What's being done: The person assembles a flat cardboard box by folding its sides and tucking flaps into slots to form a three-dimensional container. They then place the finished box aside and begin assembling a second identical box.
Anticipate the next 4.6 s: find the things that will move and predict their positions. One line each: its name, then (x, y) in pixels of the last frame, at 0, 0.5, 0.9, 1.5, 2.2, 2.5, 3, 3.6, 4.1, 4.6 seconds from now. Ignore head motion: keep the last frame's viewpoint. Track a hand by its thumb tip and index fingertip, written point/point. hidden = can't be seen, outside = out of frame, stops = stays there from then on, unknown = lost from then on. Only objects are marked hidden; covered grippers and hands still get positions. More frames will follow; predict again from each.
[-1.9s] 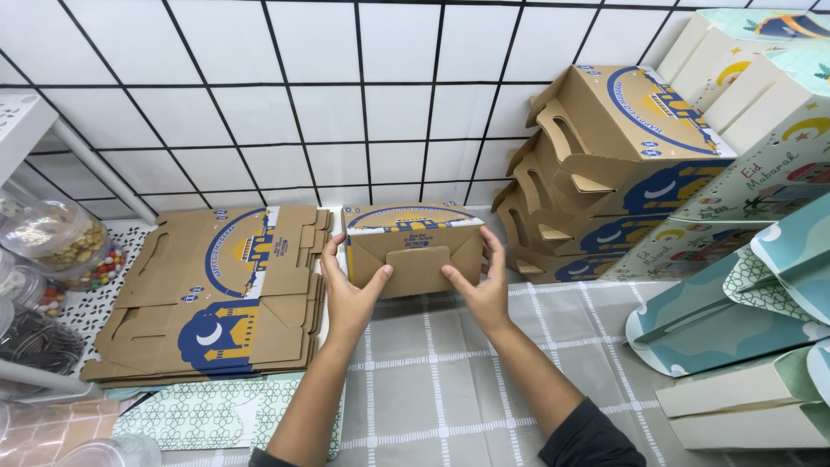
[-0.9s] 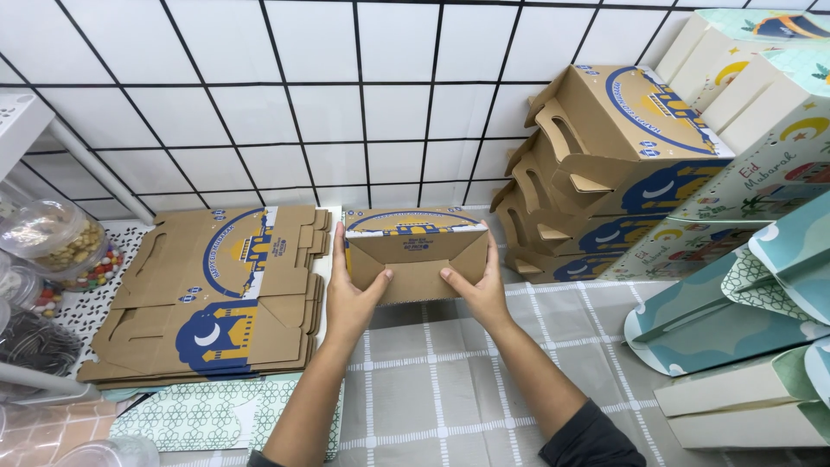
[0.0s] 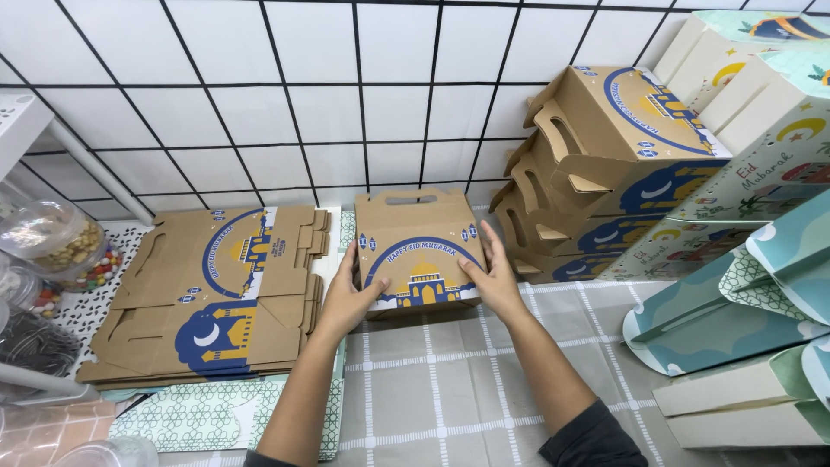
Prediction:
left hand: (391, 290)/(357, 244) (380, 273)/(358, 234) (381, 270)/(370, 253) (391, 275)/(372, 259) (389, 279)/(383, 252) (358, 264)/(385, 282) (363, 277)/(380, 261) (361, 261)/(357, 234) (351, 265)/(340, 227) (346, 282)/(316, 219)
right hand: (458, 264)/(482, 221) (476, 250)/(491, 225) (475, 249)/(478, 233) (480, 249)/(472, 236) (510, 248)/(475, 241) (545, 253)/(485, 262) (524, 265)/(475, 241) (469, 256)/(488, 218) (429, 287)/(444, 254) (429, 286)/(444, 253)

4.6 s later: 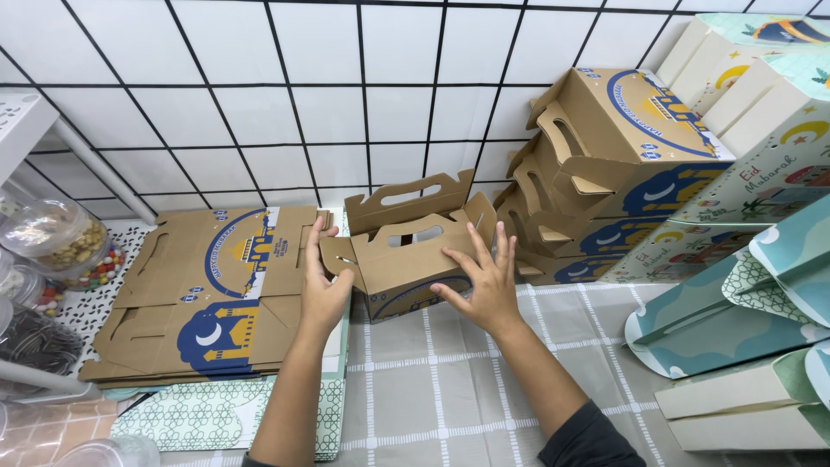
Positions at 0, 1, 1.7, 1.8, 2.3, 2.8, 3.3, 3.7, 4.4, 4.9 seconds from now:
left hand: (347, 282)/(317, 219) (353, 263)/(349, 242) (326, 275)/(370, 272) (326, 277)/(373, 278) (367, 285)/(369, 261) (392, 287)/(353, 237) (378, 282)/(383, 281) (377, 274)/(365, 245) (381, 276)/(349, 238) (374, 278)/(348, 236)
right hand: (430, 286)/(445, 253) (404, 265)/(412, 249) (435, 304)/(448, 268) (437, 305)/(449, 268) (436, 300)/(449, 265) (419, 278)/(438, 251) (422, 279)/(444, 255) (415, 270)/(433, 239) (416, 282)/(424, 237) (417, 276)/(424, 236)

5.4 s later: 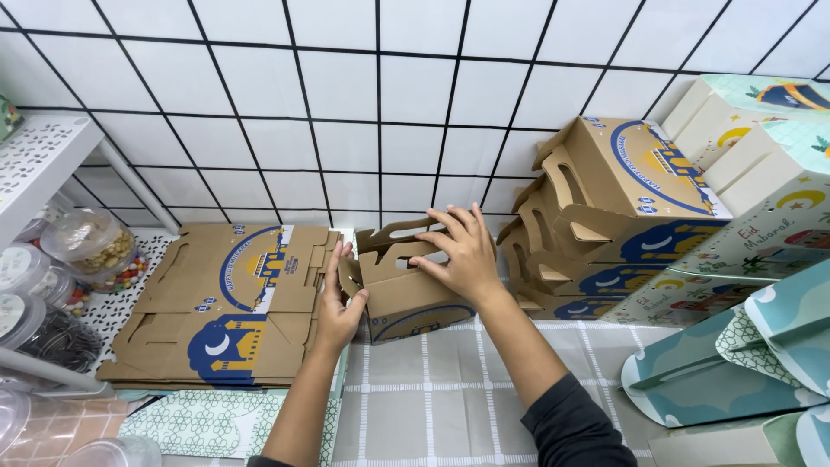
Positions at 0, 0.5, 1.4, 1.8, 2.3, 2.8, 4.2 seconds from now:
brown cardboard gable box with blue and yellow mosque print: (415, 283) (417, 287) (420, 288) (421, 288) (418, 287) (442, 291) (426, 293)
left hand: (364, 292)/(338, 243) (366, 293)/(336, 244) (374, 299)/(349, 246) (375, 298)/(350, 248) (417, 338)/(363, 281) (447, 348)/(430, 324) (414, 314)/(348, 269)
right hand: (411, 259)/(418, 235) (415, 260)/(419, 234) (404, 269)/(407, 256) (393, 268)/(398, 256) (400, 282)/(404, 227) (403, 247)/(433, 237) (396, 276)/(407, 261)

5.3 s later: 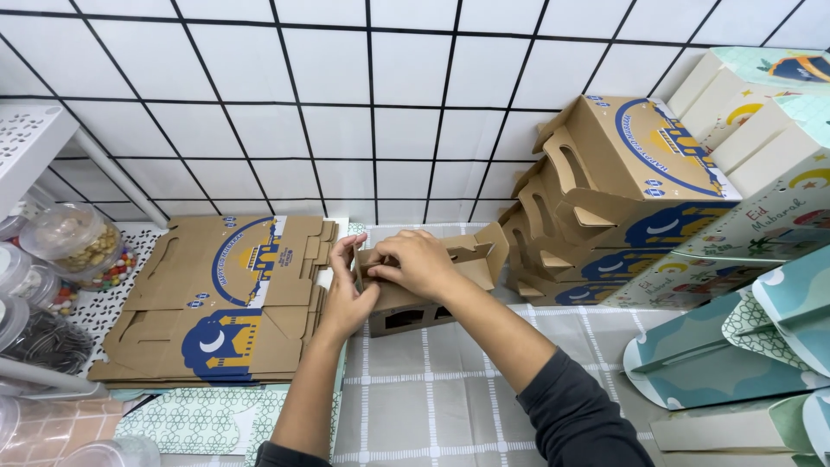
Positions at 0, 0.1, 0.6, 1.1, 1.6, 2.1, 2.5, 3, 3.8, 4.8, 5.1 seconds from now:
left hand: (371, 288)/(354, 239) (371, 289)/(356, 239) (371, 289)/(360, 239) (384, 278)/(370, 237) (395, 284)/(372, 235) (404, 289)/(375, 250) (376, 269)/(380, 266) (374, 270)/(379, 265) (434, 308)/(409, 292) (380, 289)/(365, 249) (379, 287)/(366, 247)
right hand: (374, 271)/(375, 265) (374, 271)/(375, 267) (371, 271)/(371, 268) (377, 271)/(378, 268) (390, 276)/(376, 208) (389, 278)/(374, 234) (394, 273)/(386, 270) (398, 274)/(378, 250) (437, 245)/(455, 274) (398, 265)/(395, 265) (394, 270)/(392, 267)

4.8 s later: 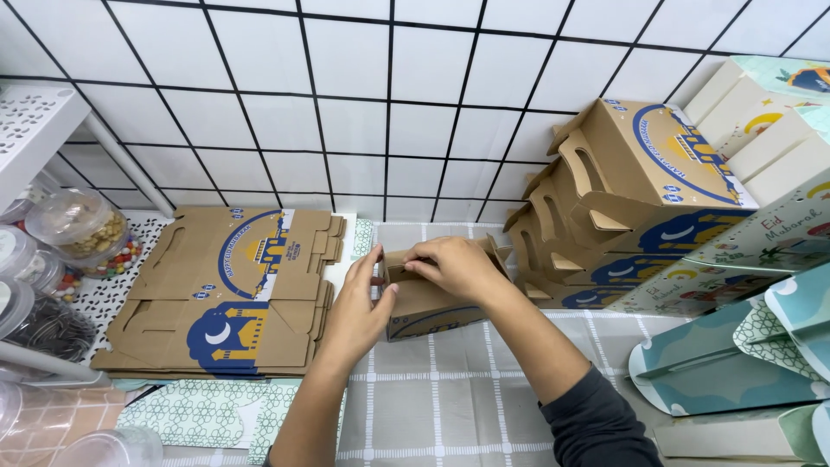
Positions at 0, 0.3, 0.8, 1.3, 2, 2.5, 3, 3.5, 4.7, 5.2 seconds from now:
brown cardboard gable box with blue and yellow mosque print: (441, 289) (440, 291) (441, 290) (439, 292) (440, 291) (440, 289) (440, 287) (437, 282) (452, 296) (472, 330)
left hand: (393, 288)/(378, 247) (393, 286)/(379, 245) (406, 291)/(396, 246) (413, 291)/(404, 249) (400, 274)/(396, 267) (396, 267)/(404, 262) (387, 262)/(389, 251) (411, 278)/(374, 231) (416, 353)/(404, 332) (376, 302)/(361, 289)
right hand: (411, 265)/(406, 264) (405, 270)/(403, 266) (404, 274)/(407, 269) (412, 279)/(400, 231) (420, 281)/(404, 234) (432, 278)/(422, 245) (468, 235)/(462, 223) (462, 239)/(456, 228) (396, 266)/(400, 226) (410, 294)/(424, 281)

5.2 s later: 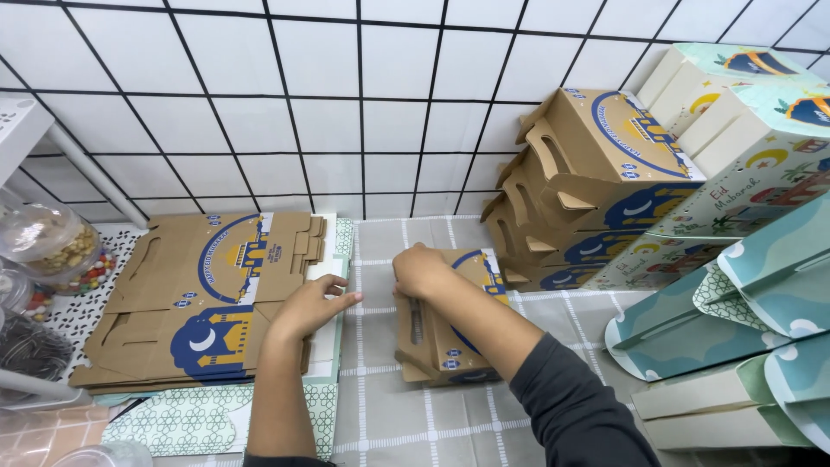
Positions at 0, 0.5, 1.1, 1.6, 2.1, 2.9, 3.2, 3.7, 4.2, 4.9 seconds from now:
brown cardboard gable box with blue and yellow mosque print: (454, 317) (483, 350) (505, 339) (505, 339) (505, 339) (533, 362) (533, 365) (544, 361) stops
left hand: (359, 295)/(344, 285) (359, 293)/(343, 282) (282, 248)/(290, 240) (279, 247)/(290, 239) (279, 248)/(289, 240) (282, 247)/(290, 239) (283, 247)/(290, 239) (277, 247)/(286, 239) stops
right hand: (393, 288)/(405, 274) (403, 312)/(421, 295) (373, 199)/(389, 204) (413, 244)/(430, 238) (390, 244)/(398, 234) (464, 314)/(469, 300) (469, 298)/(475, 281) (355, 247)/(347, 251) (427, 236)/(416, 245) (460, 207)/(449, 217)

